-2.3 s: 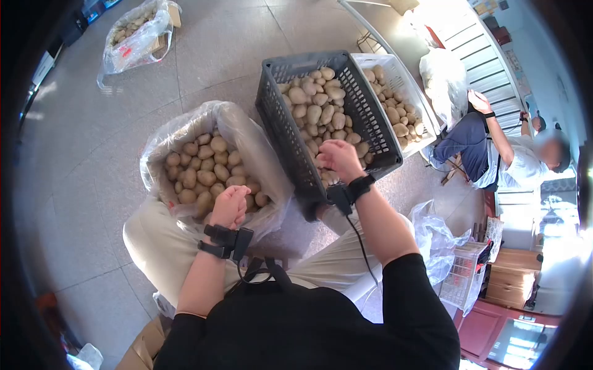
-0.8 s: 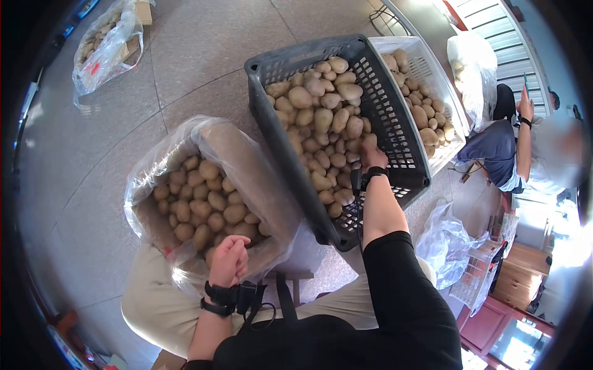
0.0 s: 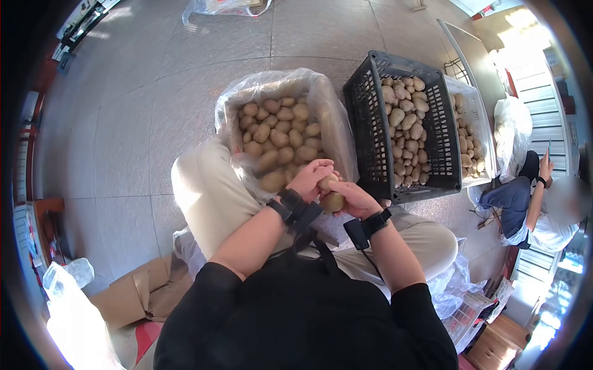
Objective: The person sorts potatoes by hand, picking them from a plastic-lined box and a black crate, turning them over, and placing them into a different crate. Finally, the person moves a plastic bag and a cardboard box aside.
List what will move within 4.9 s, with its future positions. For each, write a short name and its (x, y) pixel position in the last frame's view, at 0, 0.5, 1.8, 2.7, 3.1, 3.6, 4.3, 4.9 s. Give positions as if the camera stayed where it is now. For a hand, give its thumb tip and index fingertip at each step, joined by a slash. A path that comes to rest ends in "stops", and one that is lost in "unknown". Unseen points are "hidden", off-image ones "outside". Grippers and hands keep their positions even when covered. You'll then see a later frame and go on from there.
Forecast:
oval brown potato: (328, 182) (313, 211) hidden hidden hidden hidden hidden hidden
oval tan potato: (333, 202) (329, 181) hidden hidden hidden hidden hidden hidden
oval tan potato: hidden hidden hidden hidden hidden (416, 131) (420, 127) (322, 170)
left hand: (328, 166)/(333, 163) (320, 181)/(327, 190) (302, 179)/(301, 180) (318, 172)/(321, 171) (324, 165)/(327, 165) (323, 159)/(327, 159) (321, 156)/(325, 156) (319, 151)/(325, 155)
right hand: (332, 181)/(324, 190) (336, 177)/(331, 173) (344, 178)/(343, 175) (430, 139)/(429, 138) (405, 154)/(406, 155) (396, 161)/(405, 158) (412, 127)/(425, 125) (338, 163)/(334, 152)

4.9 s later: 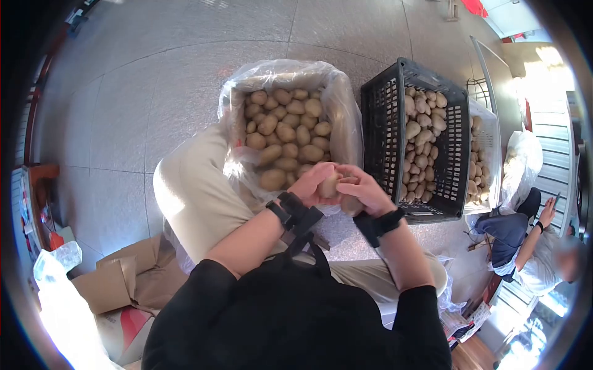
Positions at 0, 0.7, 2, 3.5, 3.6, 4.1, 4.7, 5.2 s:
oval tan potato: (328, 185) (255, 172) hidden hidden hidden hidden hidden hidden
round brown potato: (351, 203) (317, 195) hidden hidden hidden hidden hidden hidden
long pale potato: (412, 129) (412, 129) (412, 129) (419, 148) (379, 166) (307, 195) (303, 175) (300, 161)
large pale potato: hidden hidden hidden (437, 150) (398, 170) (322, 192) (318, 182) hidden
left hand: (328, 165)/(333, 168) (253, 170)/(265, 177) (320, 174)/(321, 183) (338, 173)/(344, 181) (337, 173)/(347, 182) (309, 176)/(316, 179) (288, 183)/(292, 182) (301, 181)/(301, 182)
right hand: (346, 181)/(344, 167) (325, 185)/(323, 185) (455, 182)/(456, 179) (456, 151)/(429, 133) (419, 168)/(390, 151) (317, 197)/(324, 181) (311, 186)/(321, 176) (342, 185)/(341, 180)

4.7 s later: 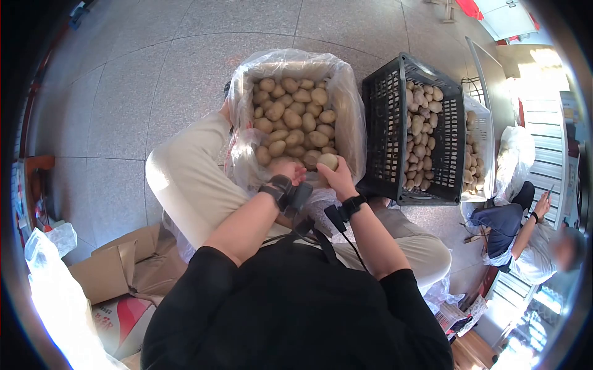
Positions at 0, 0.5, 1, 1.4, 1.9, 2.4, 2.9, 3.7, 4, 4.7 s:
long pale potato: (310, 158) (307, 146) stops
oblong tan potato: hidden hidden (420, 124) (420, 124) (417, 118) (426, 123) (332, 170) hidden hidden hidden
large kidney-shaped potato: hidden hidden hidden hidden hidden (434, 126) (370, 166) (325, 177) (281, 121) (279, 119)
left hand: (296, 165)/(299, 164) (310, 162)/(310, 163) (321, 144)/(326, 154) (340, 149)/(339, 154) (338, 130)/(340, 137) (346, 134)/(349, 139) (333, 155)/(336, 165) (331, 166)/(331, 172) (289, 127)/(293, 131) (341, 144)/(341, 156)
right hand: (321, 166)/(329, 157) (352, 164)/(350, 159) (445, 159)/(445, 157) (425, 137)/(427, 136) (405, 123)/(413, 114) (437, 118)/(430, 116) (364, 163)/(362, 159) (322, 187)/(333, 175) (329, 189)/(334, 180) (437, 145)/(437, 144)

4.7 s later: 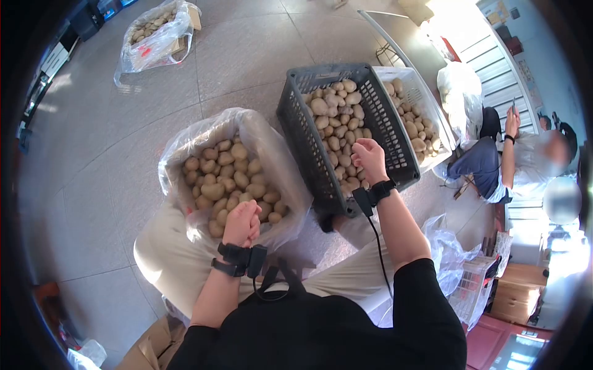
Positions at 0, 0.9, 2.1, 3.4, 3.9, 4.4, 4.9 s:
round pale potato: (319, 106) (318, 105) (297, 217) hidden hidden hidden hidden
left hand: (252, 202)/(258, 212) (254, 189)/(257, 194) (243, 218)/(248, 218) (203, 207)/(206, 206) (241, 221)/(246, 231) (256, 200)/(262, 208) (254, 191)/(258, 196)
right hand: (356, 144)/(357, 142) (317, 111)/(320, 93) (301, 209)/(287, 211) (273, 236)/(272, 231) (303, 206)/(299, 202) (380, 139)/(382, 138) (350, 141)/(362, 132)

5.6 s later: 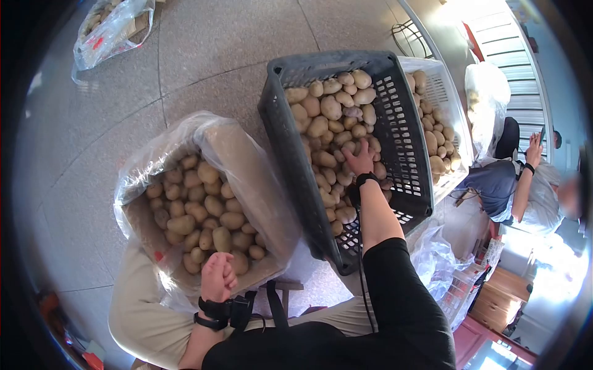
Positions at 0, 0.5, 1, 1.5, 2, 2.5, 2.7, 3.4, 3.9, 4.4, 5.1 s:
small tan potato: (350, 150) (308, 207) (241, 294) (239, 314) hidden hidden hidden hidden hidden hidden hidden
small round potato: hidden hidden (254, 294) (244, 300) hidden hidden hidden hidden hidden hidden hidden
left hand: (222, 254)/(229, 259) (225, 261)/(232, 263) (230, 278)/(245, 277) (234, 296)/(248, 291) (232, 267)/(238, 270) (228, 259)/(234, 258) (230, 265)/(236, 262) (223, 262)/(235, 268) unknown
right hand: (344, 152)/(362, 141) (348, 163)/(357, 157) (251, 296)/(246, 283) (243, 296)/(236, 283) (269, 295)/(265, 287) (271, 298)/(268, 289) (291, 289)/(286, 282) (357, 182)/(358, 177) (332, 172)/(342, 159) (322, 171)/(325, 159) (270, 284)/(262, 263)

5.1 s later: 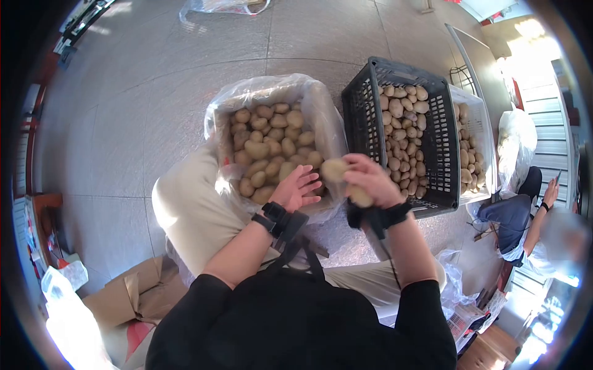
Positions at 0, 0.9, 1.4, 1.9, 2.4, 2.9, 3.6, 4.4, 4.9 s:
oval tan potato: (335, 170) (259, 194) hidden hidden hidden hidden hidden hidden hidden
oblong brown potato: (359, 195) (278, 210) hidden hidden hidden hidden hidden hidden hidden
small pale potato: hidden hidden hidden hidden hidden hidden hidden (304, 200) (287, 210)
round pale potato: hidden hidden hidden hidden hidden hidden hidden (327, 200) (301, 200)
left hand: (301, 168)/(312, 171) (248, 175)/(259, 178) (261, 176)/(268, 179) (292, 185)/(293, 189) (301, 176)/(305, 182) (302, 171)/(306, 175) (302, 169)/(306, 174) (304, 181)/(309, 187) (294, 190)/(300, 193)
right hand: (348, 174)/(345, 161) (295, 212)/(295, 206) (302, 217)/(302, 213) (373, 186)/(370, 182) (419, 156)/(418, 155) (374, 170)/(377, 152) (379, 165)/(377, 159) (330, 187)/(325, 185) (310, 208)/(309, 194)

